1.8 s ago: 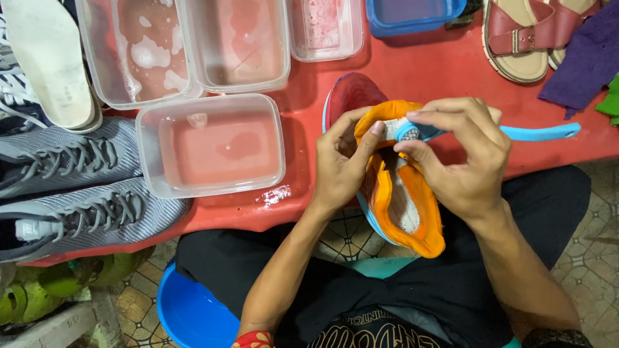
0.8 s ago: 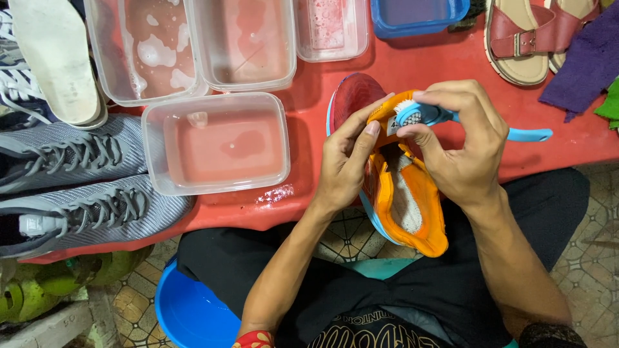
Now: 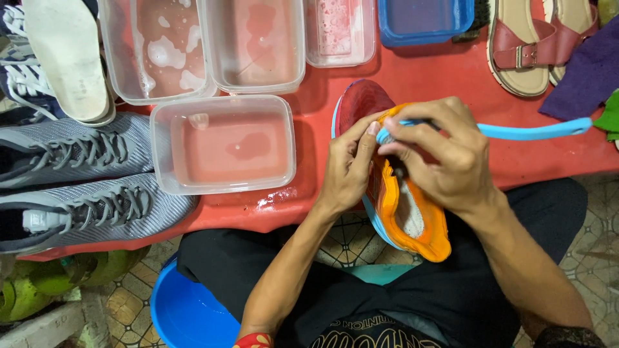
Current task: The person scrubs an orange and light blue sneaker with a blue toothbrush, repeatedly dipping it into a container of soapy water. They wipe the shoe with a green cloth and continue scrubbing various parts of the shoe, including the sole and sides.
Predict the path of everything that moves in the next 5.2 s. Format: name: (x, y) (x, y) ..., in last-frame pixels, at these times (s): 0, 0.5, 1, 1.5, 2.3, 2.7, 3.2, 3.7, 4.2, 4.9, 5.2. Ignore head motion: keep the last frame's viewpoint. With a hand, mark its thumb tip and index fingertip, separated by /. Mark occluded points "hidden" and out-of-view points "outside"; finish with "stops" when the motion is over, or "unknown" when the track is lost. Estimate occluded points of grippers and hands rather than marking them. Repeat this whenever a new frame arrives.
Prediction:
orange, red and light blue sneaker: (389, 176) (390, 175) (387, 174) (379, 175) (375, 198) (395, 204) (397, 202) (395, 199) (395, 191) (394, 194) (403, 186)
light blue long-handled brush: (486, 130) (486, 131) (535, 82) (474, 5) (417, 104) (394, 63) (195, 67) (195, 41) (190, 67) (198, 56) outside
left hand: (377, 127)/(395, 111) (378, 131)/(393, 111) (369, 126)/(388, 110) (358, 126)/(376, 109) (357, 159)/(377, 115) (386, 146)/(396, 135) (397, 165)/(385, 139) (392, 162)/(384, 133) (392, 157)/(387, 136) (388, 162)/(381, 147) (403, 154)/(397, 119)
right hand: (379, 146)/(387, 125) (402, 109)/(403, 119) outside/(602, 24) outside outside/(502, 32) (371, 111)/(384, 53) (213, 66)/(193, 59) (197, 57)/(200, 48) (227, 72)/(213, 77) (237, 77)/(216, 70) (450, 5)/outside

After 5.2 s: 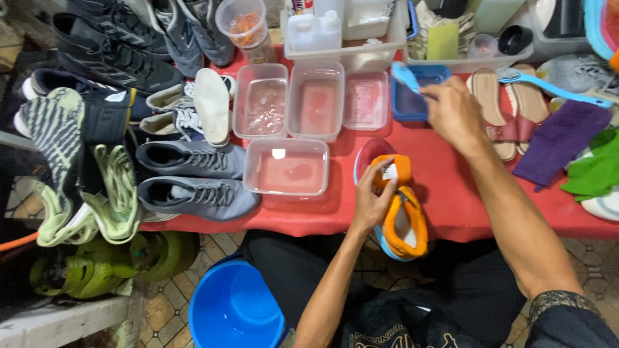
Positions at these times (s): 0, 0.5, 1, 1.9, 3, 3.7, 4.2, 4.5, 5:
orange, red and light blue sneaker: (395, 200) (399, 197) (396, 195) (394, 194) (422, 197) stops
light blue long-handled brush: (424, 94) (446, 97) (451, 123) (452, 166) (496, 174) (498, 157) (492, 153) (514, 145) (527, 146)
left hand: (395, 179)/(392, 157) (396, 174)/(365, 146) (386, 164)/(359, 147) (401, 138)/(391, 117) (457, 149)/(459, 154) (444, 145)/(447, 151) (443, 144)/(442, 152) (444, 147)/(452, 148) (447, 149)/(452, 150)
right hand: (429, 100)/(421, 95) (457, 102)/(446, 99) (461, 130)/(452, 117) (455, 168)/(443, 160) (463, 171)/(465, 168) (433, 170)/(465, 165) (421, 182)/(458, 169) (439, 163)/(472, 151) (460, 160)/(493, 152)

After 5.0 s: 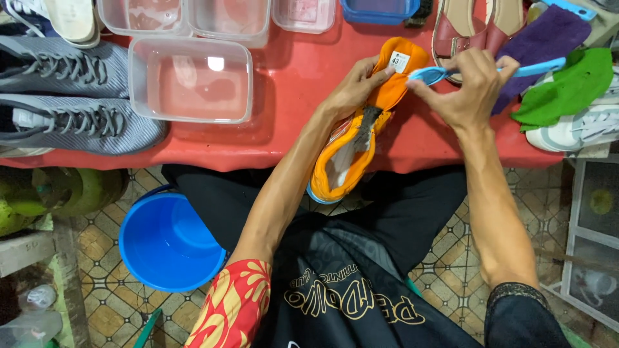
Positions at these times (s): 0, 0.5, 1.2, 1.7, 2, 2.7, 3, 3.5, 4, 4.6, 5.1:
orange, red and light blue sneaker: (363, 126) (361, 127) (368, 127) (372, 138) (371, 135) (368, 143) (363, 155) (365, 147) (362, 146) (359, 143) (356, 147)
light blue long-handled brush: (486, 71) (472, 82) (488, 95) (493, 92) (487, 88) (482, 86) (462, 99) (462, 91) (483, 75) (476, 73) (460, 75)
left hand: (395, 70)/(402, 70) (397, 72)/(393, 80) (421, 62)/(410, 76) (432, 60)/(435, 65) (416, 57)/(416, 65) (402, 72)/(412, 54) (382, 95)/(397, 70) (385, 80)/(398, 57) (381, 82)/(404, 54) (381, 79)/(399, 58) (379, 86)/(392, 80)
right hand: (408, 85)/(448, 76) (394, 96)/(424, 90) (419, 93)/(456, 88) (399, 97)/(443, 88) (411, 81)/(446, 78) (413, 73)/(446, 72) (392, 89)/(428, 86) (399, 69)/(421, 72) (400, 64)/(432, 62) (399, 59)/(428, 58) (387, 67)/(412, 65)

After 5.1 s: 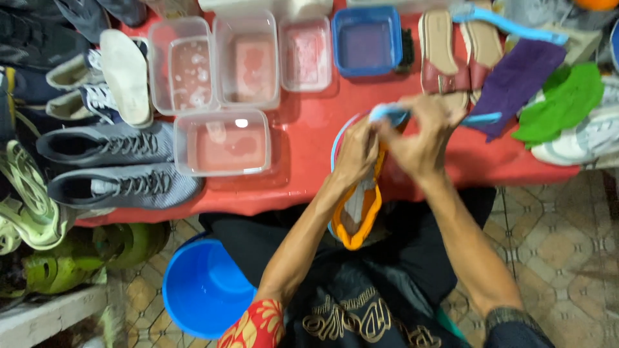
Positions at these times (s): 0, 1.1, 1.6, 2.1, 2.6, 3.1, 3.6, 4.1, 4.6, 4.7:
orange, red and light blue sneaker: (362, 184) (357, 180) (356, 183) (366, 160) (364, 157) (358, 158) (356, 158) (367, 158) stops
light blue long-handled brush: (435, 116) (418, 199) (419, 212) (391, 212) (383, 213) (389, 195) (374, 213) (398, 199) (423, 176) (417, 173)
left hand: (374, 130)/(384, 124) (361, 210)/(364, 207) (358, 215)/(361, 220) (374, 160)/(378, 167) (355, 164)/(366, 156) (340, 158)/(339, 135) (338, 162)/(336, 137) (381, 161)/(379, 117) (374, 155)/(369, 135) (374, 162)/(369, 136)
right hand: (373, 117)/(394, 113) (383, 214)/(391, 207) (382, 214)/(390, 214) (367, 191)/(378, 199) (351, 203)/(358, 204) (362, 182)/(369, 164) (356, 193)/(360, 174) (372, 195)/(380, 180) (422, 172)/(415, 166) (414, 169)/(412, 160)

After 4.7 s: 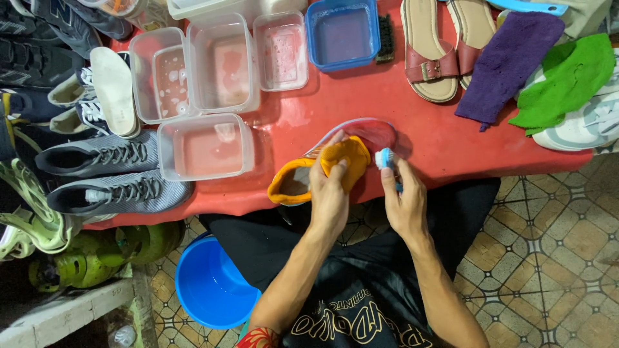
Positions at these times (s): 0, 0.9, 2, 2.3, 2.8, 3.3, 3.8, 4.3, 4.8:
light blue long-handled brush: (391, 169) (409, 193) (391, 179) (391, 183) (405, 170) (400, 172) (388, 176) (388, 173) (412, 172)
left hand: (343, 161)/(338, 133) (315, 155)/(346, 138) (308, 144)/(341, 137) (307, 147)/(337, 137) (308, 151)/(335, 140) (305, 150)/(333, 137) (304, 151)/(341, 141) (306, 155)/(341, 140) (309, 155)/(344, 139)
right hand: (386, 166)/(387, 155) (372, 180)/(372, 157) (330, 186)/(332, 183) (331, 197)/(334, 193) (352, 164)/(350, 167) (342, 165)/(348, 155) (321, 183)/(327, 177) (327, 184)/(330, 178) (348, 164)/(354, 158)

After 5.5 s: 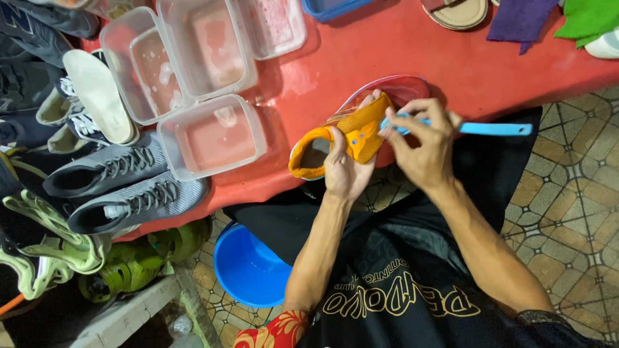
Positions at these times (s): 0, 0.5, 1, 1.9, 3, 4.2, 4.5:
orange, red and light blue sneaker: (356, 128) (361, 127) (360, 129) (356, 146) (356, 143) (349, 144) (345, 146)
light blue long-handled brush: (457, 127) (459, 100) (434, 114) (513, 56) (495, 35) (295, 96) (163, 90)
left hand: (331, 120)/(363, 99) (329, 119)/(365, 93) (329, 125)/(368, 101) (310, 143)/(355, 127) (309, 144)/(354, 125) (361, 120)/(369, 118) (374, 128)/(377, 123)
right hand: (381, 129)/(388, 119) (510, 67)/(475, 54) (446, 94)/(422, 89) (592, 45)/(543, 18) (472, 50)/(466, 31) (307, 97)/(300, 92) (188, 78)/(180, 87)

